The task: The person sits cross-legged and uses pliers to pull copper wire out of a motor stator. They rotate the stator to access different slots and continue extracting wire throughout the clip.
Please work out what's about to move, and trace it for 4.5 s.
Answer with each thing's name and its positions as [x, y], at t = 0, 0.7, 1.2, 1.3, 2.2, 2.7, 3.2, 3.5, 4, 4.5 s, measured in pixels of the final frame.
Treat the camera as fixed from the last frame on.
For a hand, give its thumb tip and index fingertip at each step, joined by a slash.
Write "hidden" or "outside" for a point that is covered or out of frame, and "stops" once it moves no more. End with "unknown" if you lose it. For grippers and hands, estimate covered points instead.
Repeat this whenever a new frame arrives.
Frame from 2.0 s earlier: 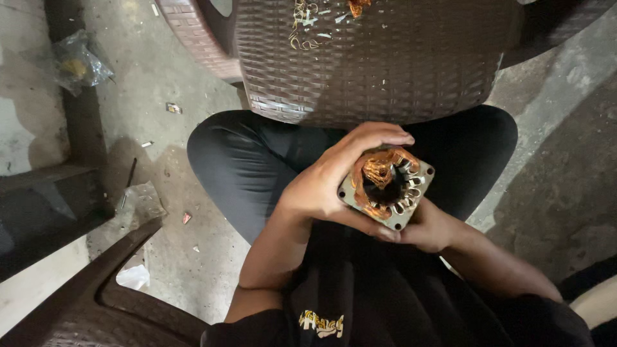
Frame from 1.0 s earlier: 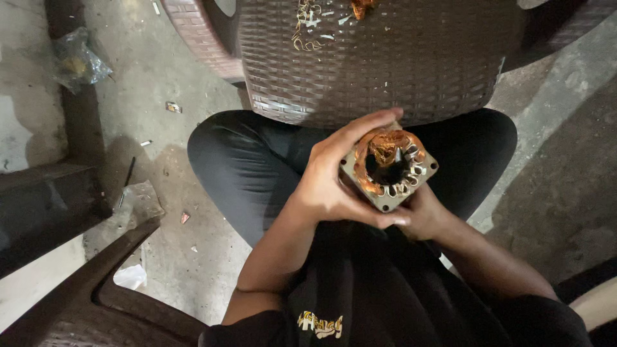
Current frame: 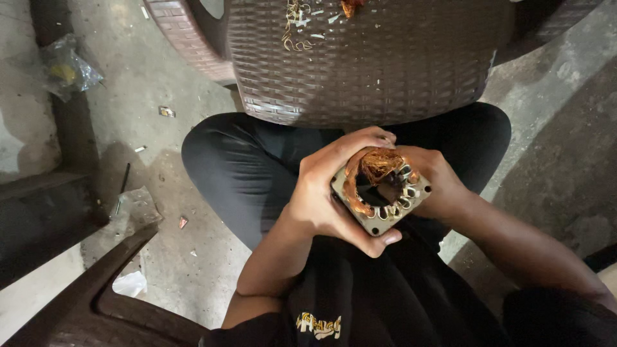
square motor stator with copper windings: [381, 188] [389, 173] [388, 169] [386, 170] [382, 179] [379, 174] [374, 179] [377, 178] [377, 164] [381, 166]
left hand: [394, 234]/[386, 142] [409, 222]/[386, 129] [409, 214]/[384, 124] [405, 214]/[384, 126] [389, 227]/[384, 138] [382, 224]/[384, 135] [373, 228]/[384, 143] [388, 229]/[383, 134] [398, 211]/[376, 119] [403, 213]/[381, 120]
right hand: [376, 190]/[376, 167] [386, 203]/[374, 184] [380, 211]/[374, 173] [378, 213]/[372, 171] [380, 193]/[379, 159] [392, 186]/[394, 168] [390, 191]/[396, 171] [388, 178]/[395, 162] [381, 181]/[372, 139] [387, 182]/[372, 153]

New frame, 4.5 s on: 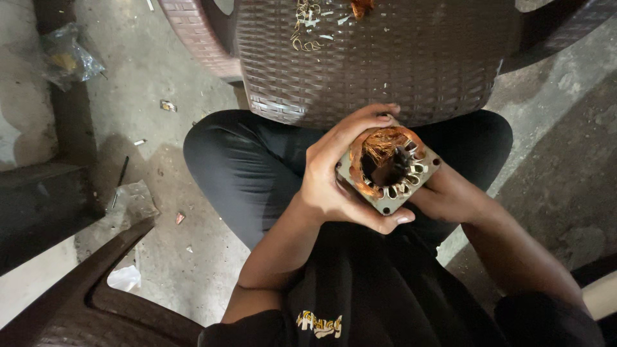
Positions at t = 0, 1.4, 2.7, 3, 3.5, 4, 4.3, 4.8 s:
square motor stator with copper windings: [388, 166] [384, 177] [384, 162] [391, 166] [390, 159] [389, 155] [391, 153] [386, 149]
metal pliers: hidden hidden [387, 174] [391, 173] [390, 167] [387, 158] stops
left hand: [408, 213]/[389, 120] [392, 225]/[388, 135] [406, 210]/[384, 121] [416, 212]/[384, 120] [417, 208]/[380, 114] [418, 204]/[374, 110] stops
right hand: [390, 182]/[376, 153] [409, 169]/[416, 156] [399, 207]/[386, 180] [390, 213]/[372, 190] [382, 203]/[370, 178] [375, 199]/[363, 173] [371, 195]/[367, 163] [367, 187]/[366, 154]

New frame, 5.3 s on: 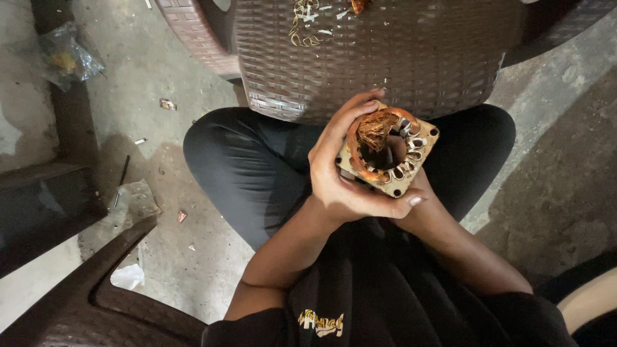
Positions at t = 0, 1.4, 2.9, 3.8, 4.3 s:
left hand: [416, 197]/[369, 108] [418, 198]/[379, 107] stops
right hand: [362, 179]/[367, 147] [380, 176]/[381, 155] [381, 203]/[373, 175] [378, 201]/[374, 160] [375, 203]/[370, 160]

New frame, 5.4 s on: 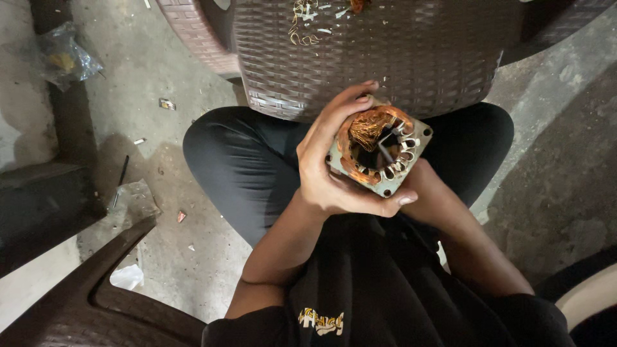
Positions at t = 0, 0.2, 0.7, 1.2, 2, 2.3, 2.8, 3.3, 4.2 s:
square motor stator with copper windings: [379, 147] [379, 147] [377, 147] [394, 156] [396, 145] [400, 151] [399, 151] [401, 164] [399, 171]
metal pliers: [386, 153] [383, 154] [377, 155] [406, 149] [408, 138] [402, 139] [402, 140] [407, 153] [425, 159]
left hand: [411, 196]/[368, 101] [411, 197]/[367, 101] [408, 196]/[367, 101] [416, 203]/[387, 109] [425, 198]/[382, 102] [427, 201]/[388, 110] [426, 202]/[383, 111] [420, 218]/[399, 119] [409, 219]/[403, 128]
right hand: [374, 186]/[369, 165] [389, 166]/[377, 151] [376, 193]/[361, 167] [380, 193]/[377, 160] [380, 183]/[382, 145] [378, 184]/[378, 143] [378, 180]/[375, 141] [371, 160]/[369, 128] [373, 168]/[370, 146]

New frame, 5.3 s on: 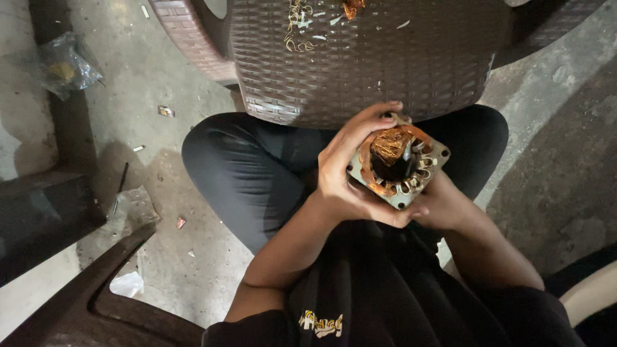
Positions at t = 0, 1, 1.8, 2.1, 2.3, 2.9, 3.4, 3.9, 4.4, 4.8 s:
square motor stator with copper windings: [398, 161] [395, 176] [400, 163] [390, 157] [393, 158] [393, 154] [393, 149] [390, 162] stops
metal pliers: [407, 153] hidden hidden [401, 153] [401, 151] [401, 142] [398, 140] [410, 148] [409, 150] [400, 154]
left hand: [422, 207]/[390, 117] [406, 222]/[399, 132] [419, 209]/[396, 119] [414, 201]/[383, 116] [419, 200]/[387, 116] [417, 197]/[387, 113] [421, 193]/[382, 108] [411, 206]/[389, 117] [404, 209]/[392, 119] [396, 210]/[390, 121]
right hand: [386, 199]/[383, 158] [379, 185]/[380, 167] [388, 204]/[384, 169] [396, 192]/[382, 181] [397, 191]/[385, 178] [397, 181]/[383, 172] [385, 201]/[380, 164] [378, 186]/[381, 148] [397, 175]/[402, 157] [405, 173]/[414, 156]

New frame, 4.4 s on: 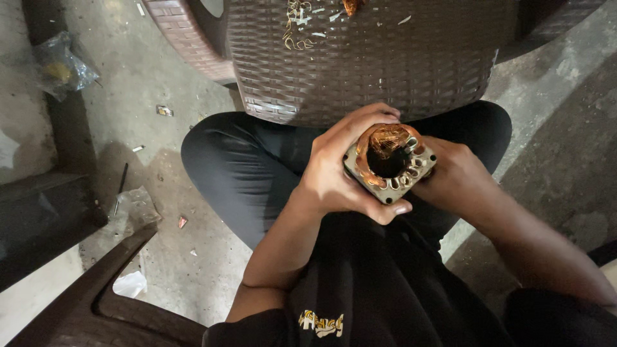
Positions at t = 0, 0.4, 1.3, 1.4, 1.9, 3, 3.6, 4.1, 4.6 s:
square motor stator with copper windings: [389, 162] [386, 163] [387, 150] [389, 150] [390, 141] [386, 149] [389, 161] [393, 169] [385, 156]
metal pliers: [409, 148] [399, 153] [381, 161] [378, 158] hidden hidden hidden hidden hidden
left hand: [403, 208]/[391, 117] [396, 209]/[389, 119] [413, 200]/[376, 107] [415, 200]/[376, 108] [424, 184]/[368, 101] [418, 194]/[373, 108] [405, 210]/[387, 117] [403, 217]/[392, 120] [389, 210]/[388, 115]
right hand: [396, 174]/[401, 155] [404, 172]/[413, 154] [378, 161]/[367, 138] [387, 148]/[369, 130] [401, 140]/[361, 124] [365, 146]/[372, 129] [358, 158]/[360, 139] [363, 164]/[363, 146] [359, 170]/[358, 145]

